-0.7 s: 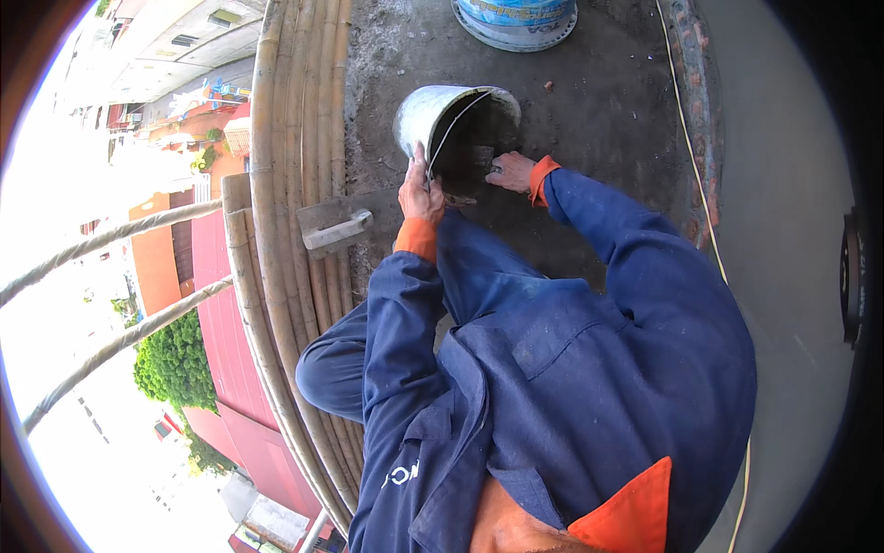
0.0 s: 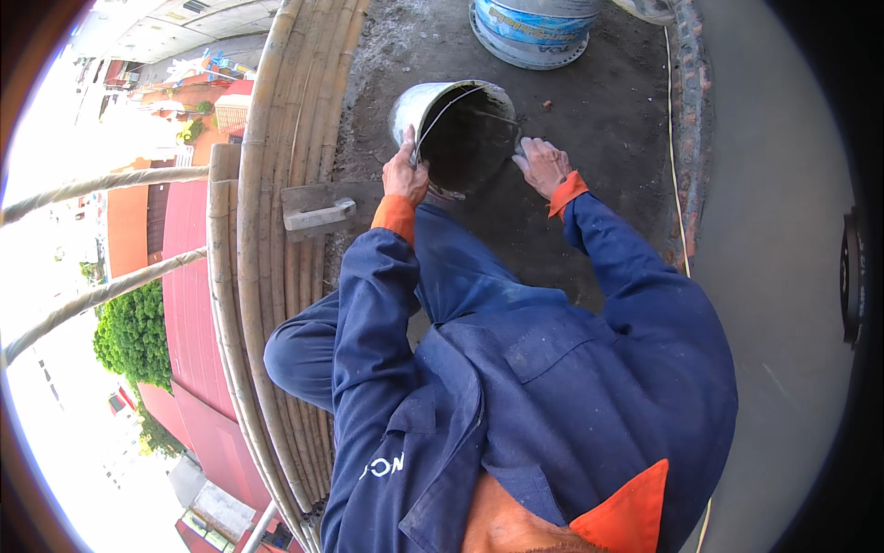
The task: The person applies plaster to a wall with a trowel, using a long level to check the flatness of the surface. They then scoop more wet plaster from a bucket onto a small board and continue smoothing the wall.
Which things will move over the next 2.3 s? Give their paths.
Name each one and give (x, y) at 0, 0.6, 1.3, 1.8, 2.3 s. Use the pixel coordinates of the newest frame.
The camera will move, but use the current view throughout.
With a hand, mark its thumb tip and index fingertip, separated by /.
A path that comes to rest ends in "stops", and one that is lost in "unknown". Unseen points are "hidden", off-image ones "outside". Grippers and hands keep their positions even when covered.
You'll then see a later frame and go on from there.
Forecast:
small mortar-covered trowel: (508, 130) (476, 176) (489, 127) (481, 163) (440, 158)
left hand: (426, 163)/(408, 126) (447, 168)/(434, 138) (412, 155)/(405, 142) (441, 174)/(415, 148) (411, 176)/(396, 155)
right hand: (518, 159)/(526, 150) (480, 188)/(490, 198) (510, 160)/(517, 149) (502, 157)/(514, 157) (464, 169)/(473, 174)

